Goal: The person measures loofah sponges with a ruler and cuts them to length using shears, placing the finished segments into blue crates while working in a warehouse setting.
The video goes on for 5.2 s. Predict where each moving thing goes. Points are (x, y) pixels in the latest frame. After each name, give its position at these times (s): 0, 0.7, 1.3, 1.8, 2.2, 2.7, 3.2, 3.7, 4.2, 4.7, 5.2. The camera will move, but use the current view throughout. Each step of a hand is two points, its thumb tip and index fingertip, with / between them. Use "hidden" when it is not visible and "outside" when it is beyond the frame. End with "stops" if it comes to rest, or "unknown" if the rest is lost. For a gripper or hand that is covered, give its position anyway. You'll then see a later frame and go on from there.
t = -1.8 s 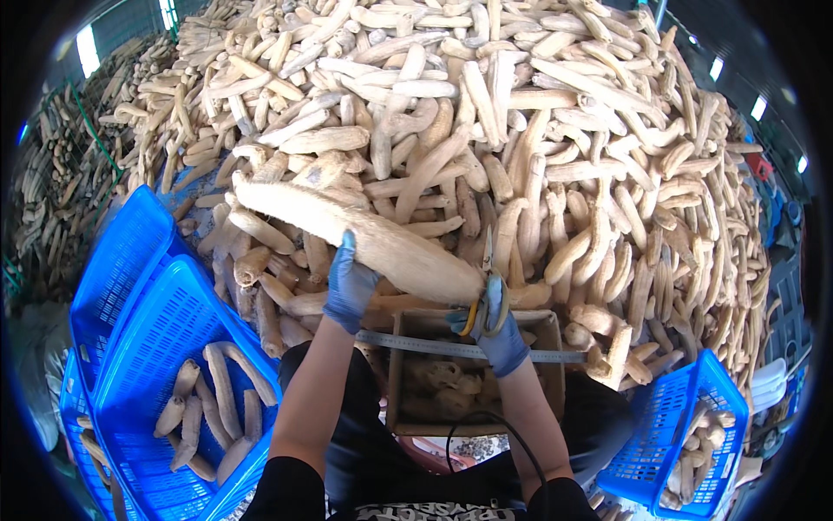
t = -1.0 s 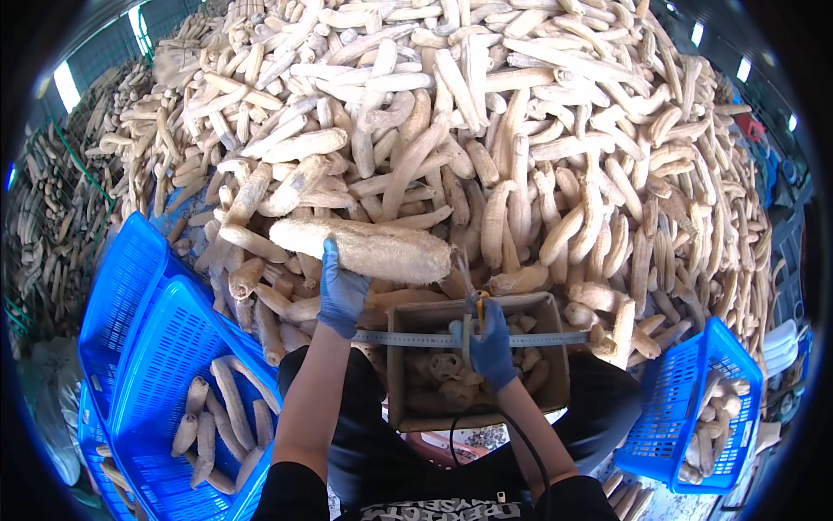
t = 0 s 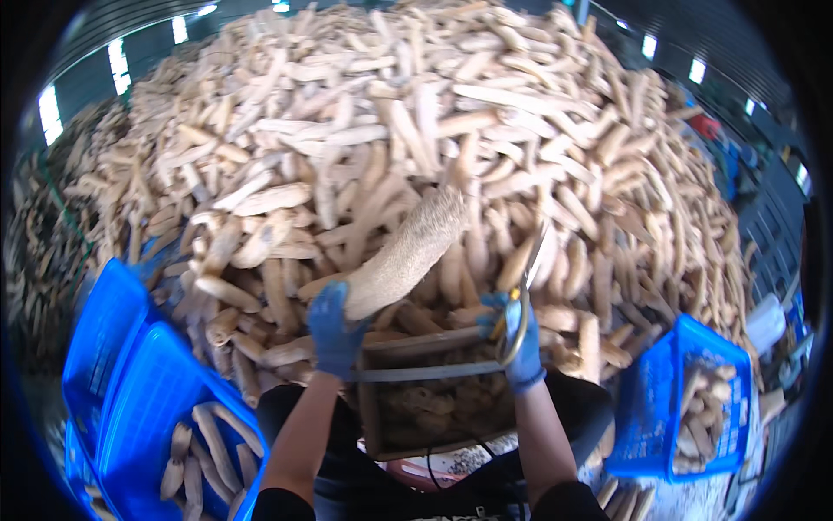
yellow-handled shears: (523, 294) (570, 315) (595, 336) (587, 329) (582, 334) (577, 337) (529, 338) (493, 361) (618, 503) outside outside
long thick pale loofah: (404, 258) (447, 319) (429, 339) (427, 344) (418, 351) (415, 345) (443, 252) (443, 274) (637, 420) outside outside
left hand: (369, 315)/(344, 286) (396, 339)/(388, 297) (406, 358)/(407, 323) (399, 364)/(402, 330) (392, 368)/(397, 333) (393, 368)/(396, 330) (407, 333)/(381, 290) (423, 314)/(469, 315) (460, 311)/(466, 311) (449, 303)/(446, 304) (433, 327)/(427, 322)
right hand: (511, 306)/(499, 297) (543, 345)/(551, 312) (595, 329)/(580, 326) (586, 324)/(571, 325) (577, 325)/(568, 327) (573, 328)/(564, 329) (516, 345)/(520, 344) (478, 394)/(472, 352) (594, 509)/(623, 496) outside outside

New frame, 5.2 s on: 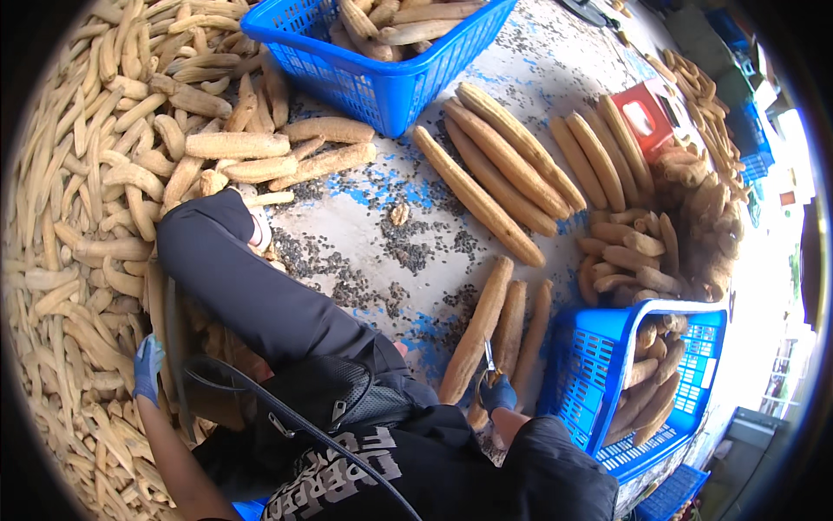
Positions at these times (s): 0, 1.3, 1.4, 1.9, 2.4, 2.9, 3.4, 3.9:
yellow-handled shears: (491, 369) (191, 173) (168, 154) (128, 291) (123, 284) (170, 329) hidden hidden
brownish flat loofah: hidden hidden hidden (118, 312) (108, 323) (97, 366) (150, 481) outside
left hand: (147, 340)/(152, 335) (128, 444)/(129, 438) (134, 465)/(135, 459) (123, 442)/(124, 435) (123, 416)/(124, 408) (139, 389)/(138, 395) (176, 493)/(173, 483) outside
right hand: (482, 379)/(498, 381) (328, 139)/(332, 102) (179, 172)/(167, 143) (135, 304)/(134, 290) (121, 290)/(131, 284) (175, 333)/(175, 315) (177, 322)/(168, 324) (161, 344)/(161, 334)

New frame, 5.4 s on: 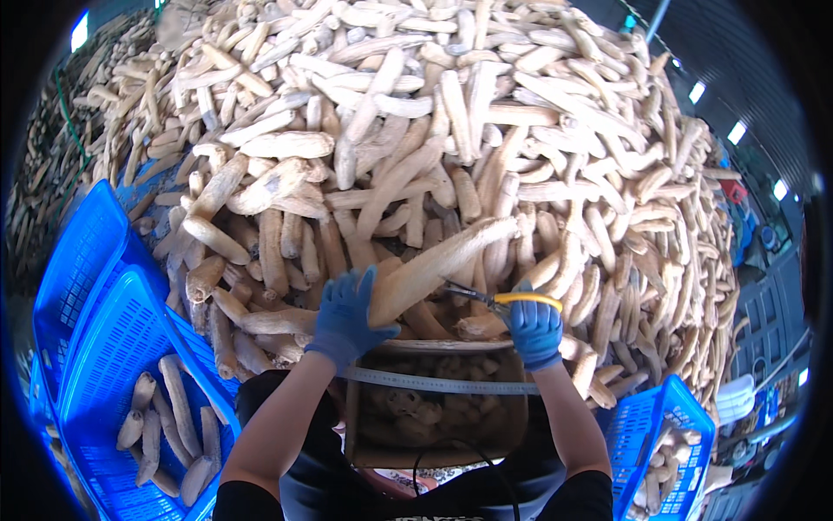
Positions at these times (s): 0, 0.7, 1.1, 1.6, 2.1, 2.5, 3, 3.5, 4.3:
yellow-handled shears: (501, 298) (565, 355) (534, 379) (541, 402) (514, 406) (480, 396) (466, 404) (449, 443) (431, 450)
slender tapered loofah: (436, 264) (420, 325) (406, 335) (408, 347) (397, 352) (416, 334) (408, 355) (381, 388) (364, 392)
left hand: (387, 325)/(367, 270) (381, 331)/(397, 313) (391, 347)/(409, 323) (389, 359)/(406, 332) (385, 366)/(404, 332) (381, 366)/(398, 320) (374, 383)/(397, 342) (363, 407)/(393, 377) (343, 406)/(371, 383)
right hand: (515, 303)/(517, 293) (543, 365)/(543, 351) (539, 367)/(529, 366) (547, 392)/(531, 389) (505, 410)/(500, 409) (458, 415)/(484, 396) (450, 415)/(463, 410) (441, 446)/(434, 459) (437, 458)/(417, 464)

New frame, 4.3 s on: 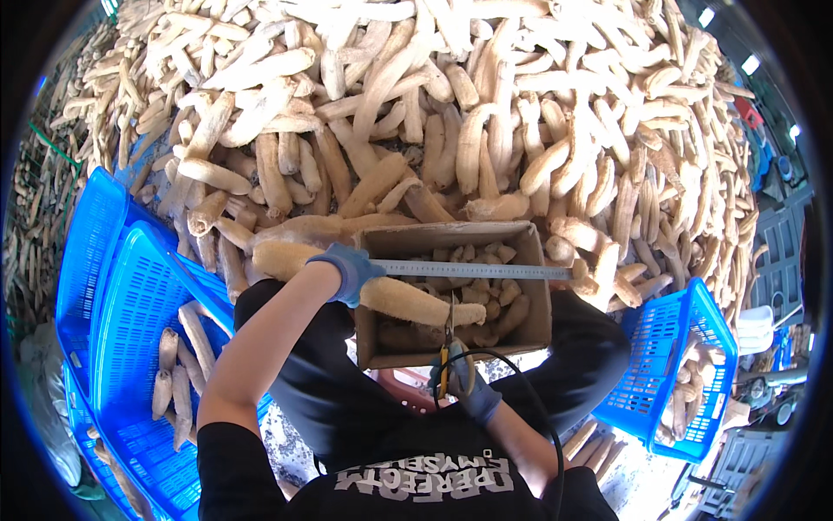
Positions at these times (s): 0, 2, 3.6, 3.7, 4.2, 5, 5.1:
yellow-handled shears: (448, 345) (436, 199) hidden hidden (511, 236) (469, 228) (414, 203)
slender tapered loofah: (377, 292) (208, 408) stops
thin curved loofah: hidden (326, 140) (56, 387) (58, 371) (355, 226) (421, 327) (410, 324)
left hand: (350, 302)/(378, 275) (334, 180)/(350, 183) (76, 380)/(75, 376) (81, 366)/(78, 362) (263, 253)/(276, 223) (413, 313)/(419, 283) (417, 319)/(424, 292)
right hand: (454, 352)/(435, 363) (464, 204)/(458, 183) (477, 232)/(478, 214) (480, 234)/(482, 217) (507, 240)/(491, 237) (464, 251)/(480, 225) (418, 228)/(427, 195)

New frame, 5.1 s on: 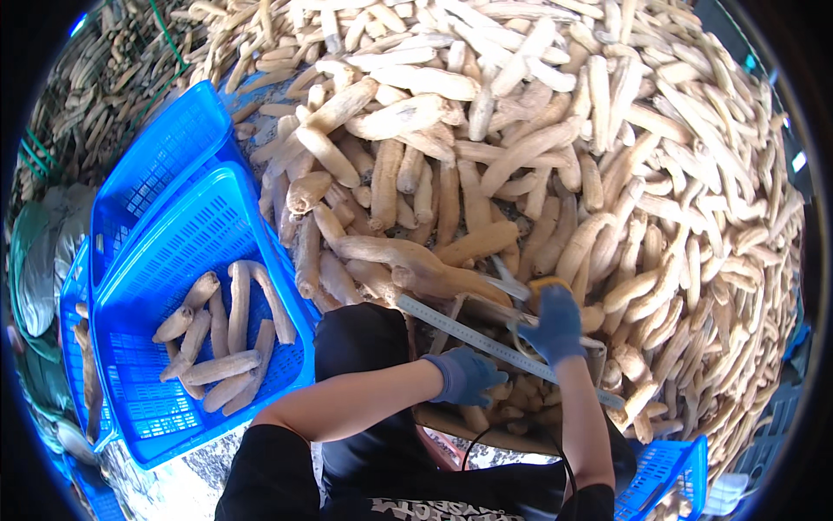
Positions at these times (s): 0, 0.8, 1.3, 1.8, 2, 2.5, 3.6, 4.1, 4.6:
yellow-handled shears: (527, 293) (542, 304) (570, 332) (662, 335) (658, 345) (655, 362) (567, 384) (546, 385) (536, 389)
wide rough loofah: hidden (507, 176) (530, 198) (569, 312) (578, 306) (562, 349) (523, 328) (511, 340) (501, 350)
left hand: (486, 399)/(500, 377) (478, 283)/(461, 253) (458, 268)/(428, 219) (481, 303)/(490, 272) (492, 320)/(495, 273) (474, 319)/(473, 317) (533, 353)/(540, 313) (513, 365)/(533, 327) (507, 376)/(523, 338)
right hand: (520, 318)/(541, 292) (533, 322)/(535, 316) (564, 331)/(553, 325) (647, 338)/(645, 322) (659, 353)/(641, 336) (639, 366)/(642, 352) (541, 403)/(579, 377) (525, 401)/(556, 377) (521, 395)/(540, 387)

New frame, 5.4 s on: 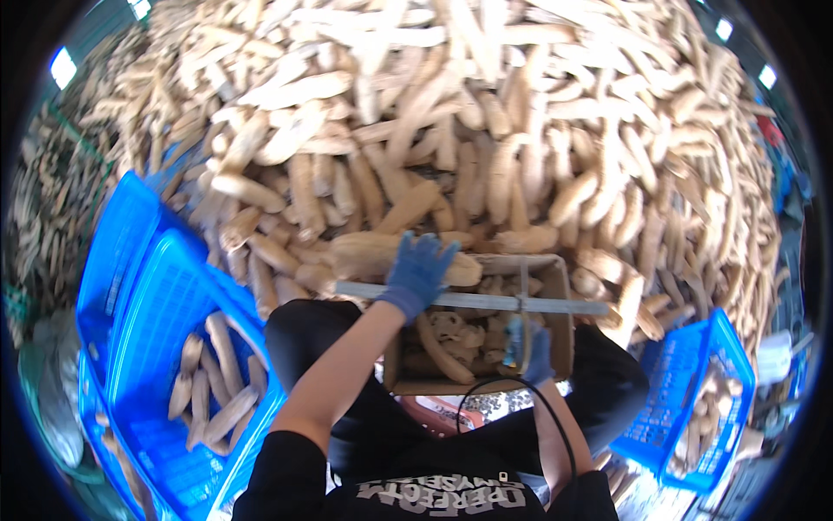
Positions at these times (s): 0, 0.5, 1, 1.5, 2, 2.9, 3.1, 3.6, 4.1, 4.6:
yellow-handled shears: (523, 323) (534, 319) (519, 300) (621, 368) outside (628, 299) (483, 212) (440, 193) (532, 175) (479, 279)
wide rough loofah: (406, 260) (404, 264) (430, 279) (557, 299) outside hidden hidden hidden hidden hidden
straight tan loofah: (409, 210) (409, 210) (409, 210) (409, 210) (409, 210) (409, 210) (409, 210) (401, 211) (434, 114) (409, 132)
left hand: (443, 283)/(455, 243) (441, 274)/(454, 251) (475, 315)/(493, 274) (526, 245)/(526, 211) (603, 270)/(600, 261) (299, 173)/(304, 165) (274, 193)/(279, 185) (274, 183)/(287, 175) (311, 179)/(324, 174) (393, 214)/(359, 175)
right hand: (526, 316)/(513, 328) (527, 315)/(515, 329) (495, 312)/(515, 291) (591, 381)/(603, 360) outside (616, 310)/(638, 295) (497, 229)/(502, 201) (441, 206)/(439, 198) (539, 190)/(552, 181) (474, 288)/(474, 294)

